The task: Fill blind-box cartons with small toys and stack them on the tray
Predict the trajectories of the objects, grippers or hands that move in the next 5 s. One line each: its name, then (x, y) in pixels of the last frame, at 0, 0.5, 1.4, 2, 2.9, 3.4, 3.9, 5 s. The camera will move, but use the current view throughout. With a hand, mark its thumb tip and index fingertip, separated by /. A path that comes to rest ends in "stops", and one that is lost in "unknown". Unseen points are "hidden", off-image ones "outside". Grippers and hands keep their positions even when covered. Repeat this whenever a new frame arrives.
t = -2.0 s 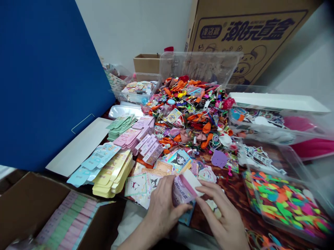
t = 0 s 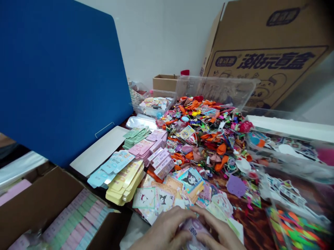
purple blind-box carton: (194, 233) (169, 172) (166, 200) (167, 196) (173, 194) (173, 211) (167, 225) (162, 218)
stack of purple cartons: (163, 165) (163, 165) (161, 179) (162, 179) (169, 177) (167, 192) (170, 208) (158, 198)
small bunch of purple cartons: (157, 156) (156, 154) (148, 167) (148, 167) (148, 167) (148, 167) (147, 170) (153, 164)
left hand: (190, 236)/(197, 216) (162, 147)/(159, 141) (155, 179)/(150, 167) (172, 199)/(152, 174) (176, 200)/(161, 172) (179, 216)/(148, 176) (167, 225)/(149, 192) (169, 235)/(143, 181)
right hand: (197, 231)/(189, 211) (171, 176)/(170, 158) (173, 194)/(170, 178) (173, 187)/(173, 171) (171, 165)/(168, 163) (166, 169)/(163, 184) (146, 167)/(151, 162) (156, 163)/(156, 152)

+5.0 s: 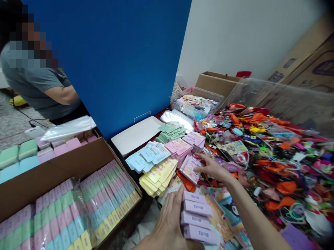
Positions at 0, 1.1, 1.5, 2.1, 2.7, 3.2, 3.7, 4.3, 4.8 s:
purple blind-box carton: (201, 235) (198, 227) (206, 232) (214, 238) (213, 231) (214, 236) (223, 231) (179, 136) (156, 121)
stack of purple cartons: (196, 210) (194, 204) (201, 205) (210, 214) (208, 207) (210, 212) (217, 206) (177, 124) (155, 113)
small bunch of purple cartons: (192, 169) (200, 174) (210, 180) (205, 185) (209, 178) (209, 179) (207, 175) (174, 110) (154, 104)
left hand: outside/(182, 184) (203, 245)/(180, 181) outside/(187, 182) (215, 249)/(203, 195) (216, 243)/(201, 190) (211, 240)/(203, 194) (223, 242)/(206, 185) (183, 144)/(170, 118) (159, 124)/(151, 109)
right hand: (194, 169)/(193, 156) (209, 179)/(207, 169) (210, 178)/(211, 170) (209, 186)/(205, 179) (214, 170)/(210, 166) (214, 176)/(213, 172) (209, 165)/(203, 167) (174, 110)/(174, 115) (153, 105)/(152, 107)

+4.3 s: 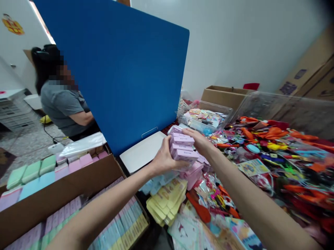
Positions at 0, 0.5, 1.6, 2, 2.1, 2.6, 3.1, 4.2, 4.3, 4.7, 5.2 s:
purple blind-box carton: (185, 156) (163, 137) (160, 144) (160, 145) (160, 145) (163, 144) (164, 144) (164, 140) (165, 139) stops
stack of purple cartons: (183, 143) (161, 129) (158, 136) (158, 137) (158, 136) (161, 136) (161, 137) (160, 134) stops
small bunch of purple cartons: (177, 132) (160, 121) (156, 125) (157, 125) (158, 125) (158, 127) stops
left hand: (190, 165)/(175, 136) (165, 141)/(157, 126) (163, 148)/(151, 134) (163, 148)/(151, 134) (163, 148)/(153, 134) (163, 149)/(156, 138) (158, 151)/(157, 148) (160, 147)/(158, 146) (157, 143)/(155, 141) (156, 131)/(153, 129) (156, 132)/(154, 131)
right hand: (179, 129)/(180, 133) (160, 122)/(158, 124) (168, 138)/(170, 140) (166, 129)/(167, 129) (161, 126)/(161, 124) (155, 128)/(155, 126) (162, 126)/(163, 124) (166, 141)/(164, 131) (167, 141)/(165, 130) (159, 140)/(161, 129) (163, 139)/(161, 129)

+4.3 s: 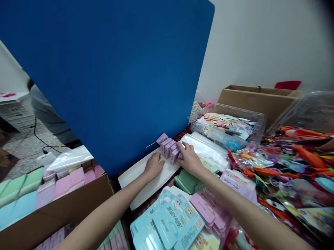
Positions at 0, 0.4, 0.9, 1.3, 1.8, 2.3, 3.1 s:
purple blind-box carton: (175, 154) (173, 151) (173, 151) (173, 150) (172, 147) (173, 147) (176, 150)
left hand: (165, 159)/(163, 156) (164, 143)/(160, 140) (164, 144)/(161, 142) (166, 144)/(163, 141) (168, 162)/(167, 152) (170, 166)/(172, 156) (169, 162)/(167, 151)
right hand: (179, 159)/(176, 143) (168, 156)/(170, 141) (173, 155)/(171, 141) (173, 155)/(171, 142) (174, 153)/(168, 141) (172, 153)/(172, 139) (178, 157)/(176, 141)

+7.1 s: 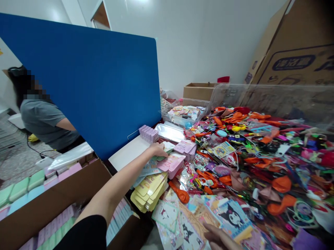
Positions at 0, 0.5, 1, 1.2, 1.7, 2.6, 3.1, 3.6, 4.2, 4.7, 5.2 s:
green blind-box carton: (167, 147) (167, 145) (168, 146) (168, 146) (167, 147) (170, 147) (174, 156) outside outside outside outside
bunch of flat green cartons: (164, 150) (164, 149) (165, 149) (165, 149) (164, 150) (167, 151) (170, 160) (167, 157) stops

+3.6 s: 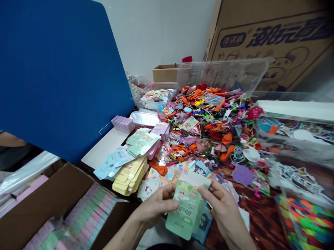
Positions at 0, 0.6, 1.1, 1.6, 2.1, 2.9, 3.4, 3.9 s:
green blind-box carton: (186, 206) (183, 214) (191, 211) (191, 224) (191, 229) (188, 222) (174, 185) (176, 187)
left hand: (181, 207)/(190, 194) (186, 204)/(194, 206) (188, 203)/(188, 187) (189, 212)/(184, 197) (190, 218)/(189, 193) (189, 209)/(192, 198) (191, 193)/(183, 174) (183, 192)/(182, 178)
right hand: (196, 185)/(194, 183) (190, 193)/(186, 191) (201, 195)/(202, 189) (201, 200)/(195, 187) (194, 201)/(196, 207) (199, 208)/(190, 198) (189, 187)/(185, 183) (209, 166)/(210, 163)

